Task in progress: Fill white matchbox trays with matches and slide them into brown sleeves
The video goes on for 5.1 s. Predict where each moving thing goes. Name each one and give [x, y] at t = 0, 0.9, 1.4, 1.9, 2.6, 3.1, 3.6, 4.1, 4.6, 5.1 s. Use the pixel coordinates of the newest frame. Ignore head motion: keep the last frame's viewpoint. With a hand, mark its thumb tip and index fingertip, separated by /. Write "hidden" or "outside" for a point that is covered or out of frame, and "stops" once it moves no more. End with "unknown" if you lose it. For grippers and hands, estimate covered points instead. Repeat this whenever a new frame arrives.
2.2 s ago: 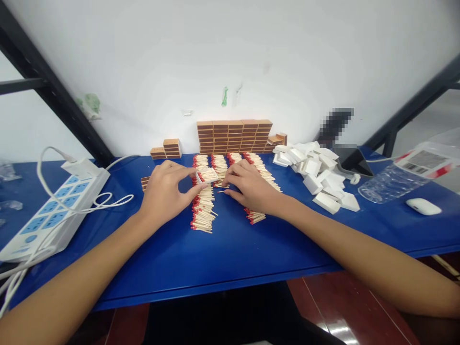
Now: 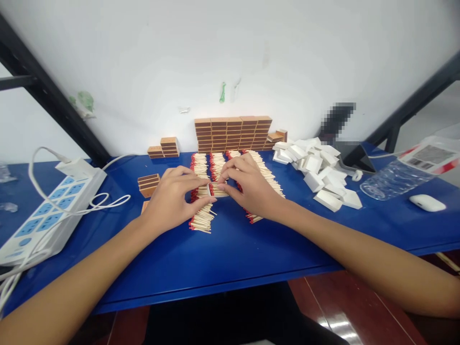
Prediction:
white matchbox tray: [218, 190] [205, 175] [209, 182] [211, 181] [206, 175] [205, 176] [215, 185] [204, 174] [205, 175] [211, 183]
left hand: [215, 199]/[212, 184] [204, 182]/[197, 173] [208, 191]/[201, 179] [209, 190]/[203, 177] [205, 183]/[197, 173] [205, 184]/[196, 173] [213, 194]/[207, 182] [206, 182]/[196, 173] [205, 183]/[198, 175] [210, 192]/[203, 179]
right hand: [219, 183]/[221, 188] [225, 190]/[227, 191] [226, 180]/[227, 184] [224, 179]/[224, 182] [224, 189]/[226, 191] [224, 188]/[226, 190] [221, 184]/[222, 188] [225, 189]/[229, 190] [225, 189]/[229, 191] [225, 178]/[229, 182]

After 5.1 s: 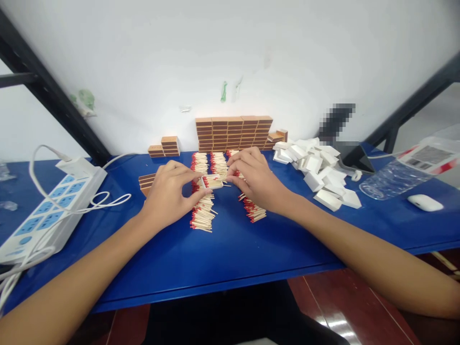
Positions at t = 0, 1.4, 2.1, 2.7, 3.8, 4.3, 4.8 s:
white matchbox tray: [212, 182] [220, 190] [221, 191] [221, 191] [215, 180] [224, 192] [225, 194]
left hand: [211, 191]/[204, 178] [217, 199]/[214, 184] [219, 201]/[216, 184] [219, 200]/[215, 184] [214, 190]/[206, 177] [220, 200]/[217, 184] [222, 204]/[219, 187]
right hand: [227, 177]/[230, 181] [225, 182]/[227, 185] [228, 183]/[224, 187] [228, 185]/[222, 190] [227, 218]/[232, 218] [228, 183]/[233, 187] [224, 187]/[228, 190]

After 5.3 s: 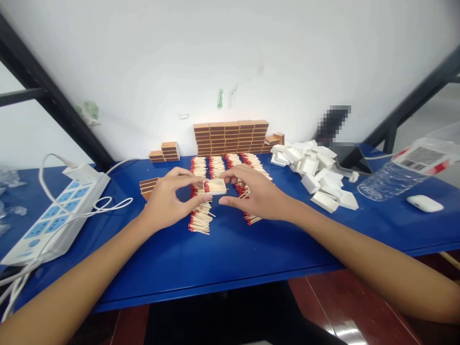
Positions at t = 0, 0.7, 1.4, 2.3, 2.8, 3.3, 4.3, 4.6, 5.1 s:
white matchbox tray: [215, 187] [220, 188] [217, 190] [216, 190] [215, 199] [214, 198] [219, 204] [220, 206] [223, 209]
brown matchbox sleeve: [150, 209] [154, 209] [185, 194] [192, 198] [193, 200] [195, 200] [199, 205] [203, 207] [206, 210]
left hand: [211, 196]/[207, 182] [159, 214]/[157, 191] [187, 207]/[183, 193] [196, 211]/[193, 192] [196, 212]/[193, 193] [196, 214]/[194, 192] [199, 216]/[197, 196] [201, 218]/[200, 198] [204, 220]/[205, 200]
right hand: [220, 200]/[220, 183] [225, 198]/[231, 186] [221, 201]/[228, 187] [219, 204]/[228, 188] [222, 212]/[223, 194] [220, 210]/[220, 190] [223, 211]/[207, 202] [222, 203]/[221, 204] [223, 204]/[226, 208]

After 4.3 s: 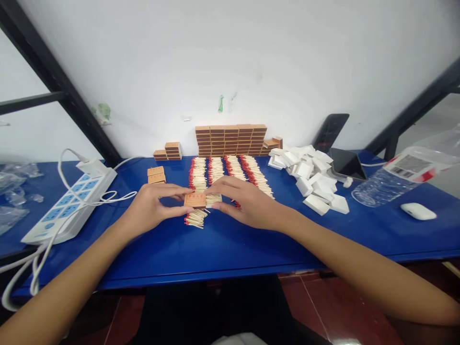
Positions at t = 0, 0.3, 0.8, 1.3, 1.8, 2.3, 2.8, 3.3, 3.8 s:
white matchbox tray: [212, 200] [213, 202] [216, 205] [216, 204] [216, 203] [210, 187] hidden hidden hidden
brown matchbox sleeve: [195, 200] [198, 202] [200, 205] [200, 204] [202, 203] [197, 191] [181, 198] [156, 210] [159, 210]
white matchbox tray: hidden hidden hidden hidden hidden hidden hidden [299, 173] [273, 174]
left hand: [195, 211]/[194, 192] [196, 213]/[197, 195] [199, 214]/[201, 197] [198, 214]/[201, 196] [200, 214]/[201, 196] [196, 201]/[191, 185] [179, 212]/[177, 192] [154, 216]/[154, 203] [195, 171]/[192, 166]
right hand: [216, 207]/[202, 198] [216, 200]/[215, 201] [217, 201]/[219, 205] [216, 199]/[220, 204] [214, 198]/[216, 204] [209, 203]/[205, 178] [221, 185]/[219, 159] [297, 179]/[312, 181] [269, 182]/[286, 182]

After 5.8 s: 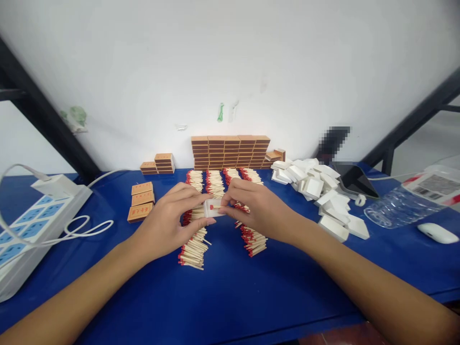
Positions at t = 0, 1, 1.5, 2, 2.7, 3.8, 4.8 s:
white matchbox tray: [214, 208] [198, 185] [203, 191] [214, 203] [206, 194] [216, 208] [199, 183]
left hand: [214, 220]/[218, 199] [197, 197]/[199, 178] [199, 202]/[203, 183] [211, 216]/[219, 194] [206, 206]/[206, 186] [218, 223]/[223, 199] [198, 194]/[198, 177]
right hand: [221, 209]/[224, 210] [225, 203]/[227, 204] [220, 207]/[222, 208] [221, 198]/[223, 204] [235, 203]/[239, 206] [216, 206]/[219, 209] [222, 203]/[225, 203]

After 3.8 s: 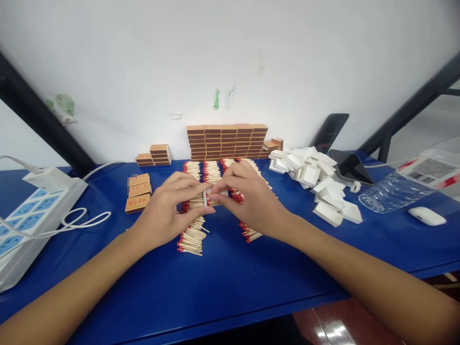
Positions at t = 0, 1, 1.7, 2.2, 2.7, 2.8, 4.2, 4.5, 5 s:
white matchbox tray: [213, 197] [196, 174] [198, 182] [199, 184] [201, 187] [204, 190] [201, 185] [211, 196] [213, 198]
red-tipped match: hidden hidden [220, 211] [219, 214] [214, 215] [213, 204] hidden hidden hidden
left hand: [215, 212]/[219, 188] [195, 185]/[194, 167] [200, 190]/[196, 176] [199, 191]/[197, 176] [201, 196]/[201, 181] [204, 199]/[205, 182] [202, 194]/[200, 178] [213, 207]/[213, 188] [217, 208]/[217, 191]
right hand: [213, 196]/[216, 198] [219, 193]/[222, 193] [224, 197]/[227, 200] [226, 210]/[227, 212] [222, 214]/[225, 216] [222, 204]/[226, 207] [221, 195]/[221, 201] [217, 195]/[218, 201] [214, 191]/[215, 196]

